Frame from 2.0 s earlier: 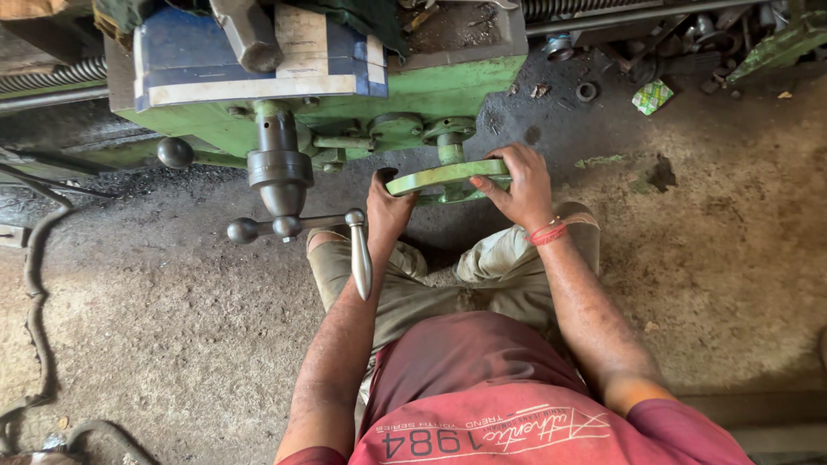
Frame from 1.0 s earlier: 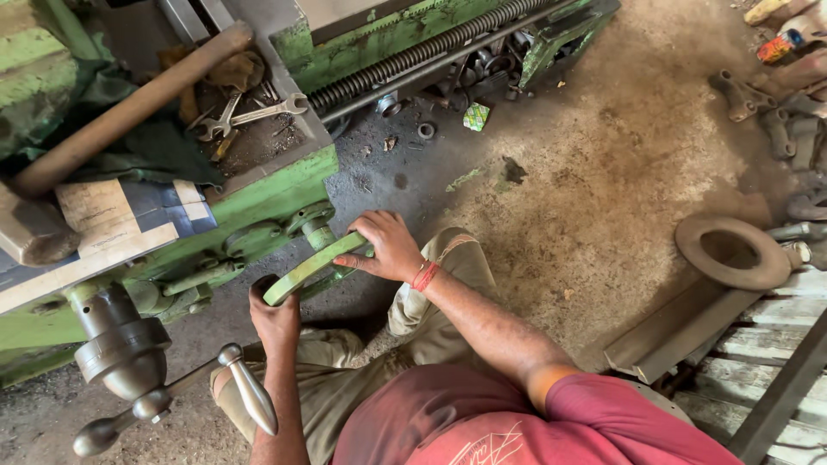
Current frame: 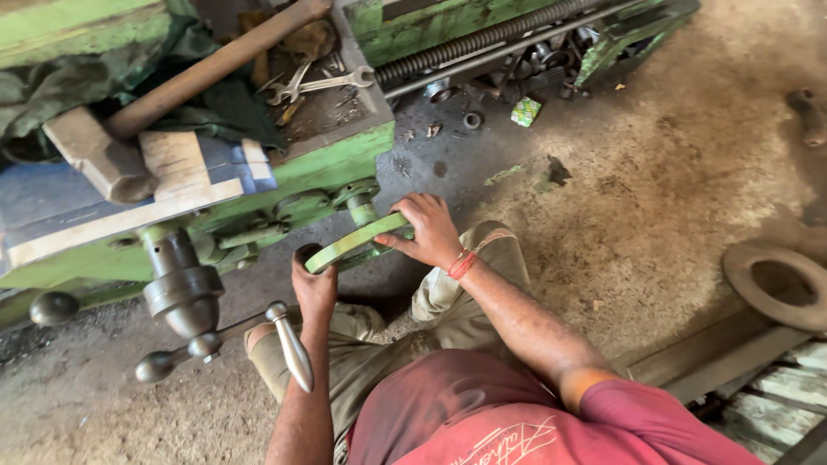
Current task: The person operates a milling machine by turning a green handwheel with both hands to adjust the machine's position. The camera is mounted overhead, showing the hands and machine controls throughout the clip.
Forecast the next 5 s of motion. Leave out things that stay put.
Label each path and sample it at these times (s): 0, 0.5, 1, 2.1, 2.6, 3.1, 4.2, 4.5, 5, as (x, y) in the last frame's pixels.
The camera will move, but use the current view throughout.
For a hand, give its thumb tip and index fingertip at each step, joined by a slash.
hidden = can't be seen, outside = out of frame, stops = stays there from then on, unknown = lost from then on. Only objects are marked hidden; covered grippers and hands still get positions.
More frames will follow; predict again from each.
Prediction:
right hand: (377, 241)/(395, 211) (372, 241)/(392, 211) (370, 242)/(391, 211) (365, 244)/(386, 212) (365, 246)/(385, 212) (364, 246)/(384, 213) (359, 247)/(380, 215) stops

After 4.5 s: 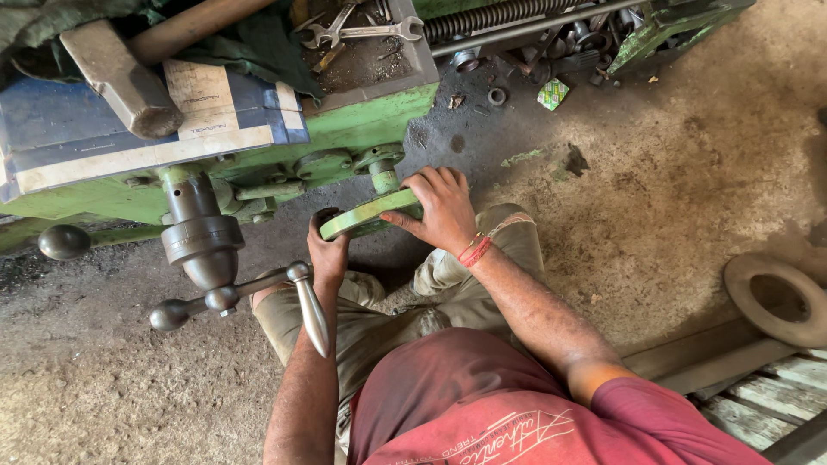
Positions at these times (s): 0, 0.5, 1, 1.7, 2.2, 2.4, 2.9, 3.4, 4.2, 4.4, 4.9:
left hand: (348, 225)/(335, 210) (348, 226)/(336, 212) (349, 226)/(337, 212) (351, 227)/(341, 214) (355, 229)/(344, 215) (355, 232)/(348, 217) (364, 238)/(356, 225) (354, 237)/(333, 215) (372, 223)/(356, 225) stops
right hand: (382, 219)/(407, 188) (381, 220)/(406, 187) (379, 221)/(404, 188) (378, 222)/(404, 189) (375, 224)/(402, 192) (374, 225)/(401, 194) (370, 234)/(395, 203) (363, 226)/(390, 196) (384, 229)/(399, 192) stops

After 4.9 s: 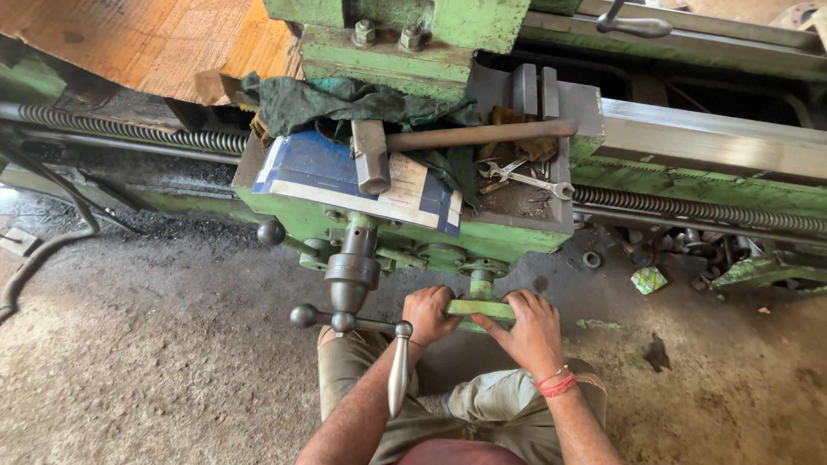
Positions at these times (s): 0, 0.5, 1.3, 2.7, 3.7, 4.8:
left hand: (458, 313)/(448, 303) (461, 304)/(448, 301) (455, 307)/(443, 301) (454, 298)/(440, 300) (452, 296)/(438, 300) (447, 302)/(435, 302)
right hand: (474, 319)/(505, 301) (474, 319)/(507, 301) (470, 321)/(505, 300) (466, 319)/(500, 299) (461, 320)/(495, 299) (457, 320)/(491, 301)

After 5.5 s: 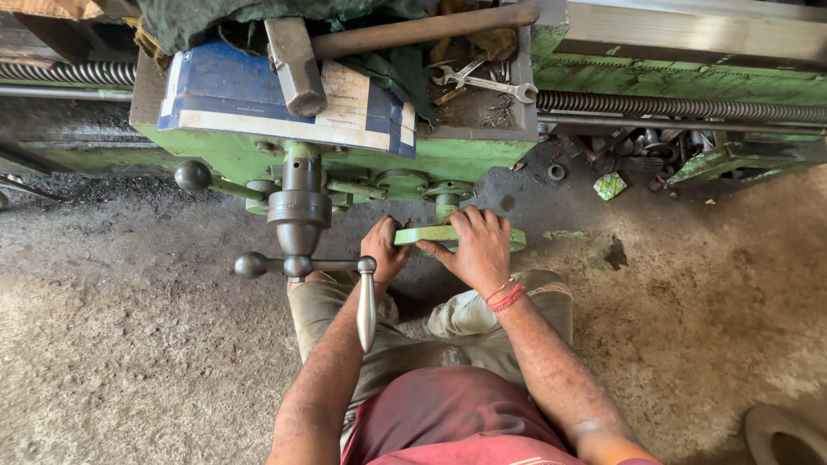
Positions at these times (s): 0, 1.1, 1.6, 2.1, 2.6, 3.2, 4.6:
left hand: (410, 229)/(396, 233) (410, 231)/(396, 235) (414, 247)/(406, 231) (430, 241)/(425, 229) (436, 241)/(426, 229) (434, 241)/(424, 227) (429, 239)/(419, 228)
right hand: (418, 246)/(452, 223) (416, 245)/(449, 224) (416, 246)/(448, 222) (430, 247)/(441, 208) (463, 242)/(477, 220) (502, 244)/(509, 232) (496, 244)/(510, 234)

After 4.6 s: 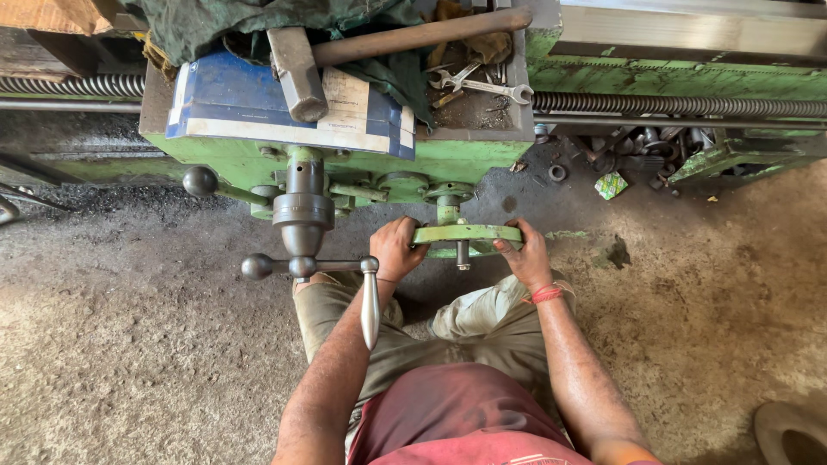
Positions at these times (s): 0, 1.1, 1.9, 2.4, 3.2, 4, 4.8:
left hand: (425, 240)/(415, 229) (421, 239)/(412, 231) (419, 234)/(406, 234) (417, 234)/(404, 236) (416, 235)/(402, 237) stops
right hand: (491, 243)/(506, 234) (487, 245)/(501, 232) (485, 245)/(500, 232) (483, 245)/(499, 232) (479, 247)/(499, 233) stops

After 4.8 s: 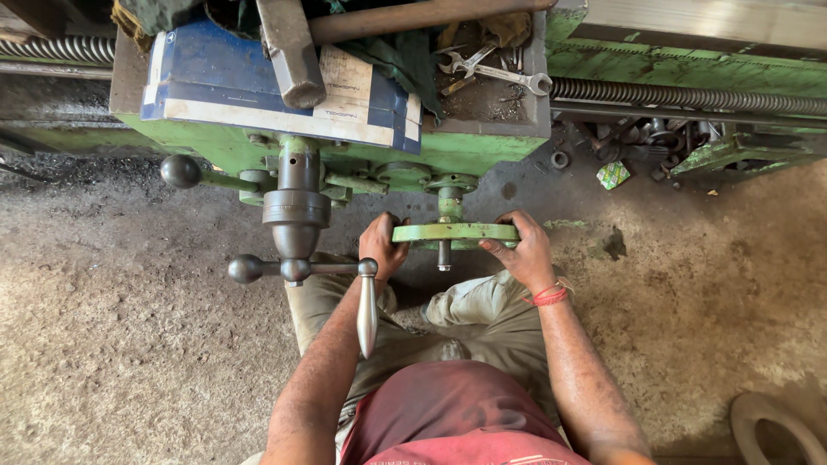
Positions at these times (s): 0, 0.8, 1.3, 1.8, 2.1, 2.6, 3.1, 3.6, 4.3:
left hand: (409, 223)/(394, 229) (408, 225)/(394, 229) (406, 226)/(392, 230) (406, 226)/(392, 229) (407, 226)/(391, 230) (406, 226)/(391, 231) (398, 243)/(386, 231) (426, 253)/(423, 213) (442, 248)/(438, 211)
right hand: (477, 244)/(499, 226) (474, 245)/(498, 226) (473, 246)/(497, 225) (471, 246)/(496, 225) (470, 247)/(496, 225) (468, 247)/(494, 228) (468, 246)/(493, 226) (467, 243)/(491, 225) (459, 242)/(486, 222)

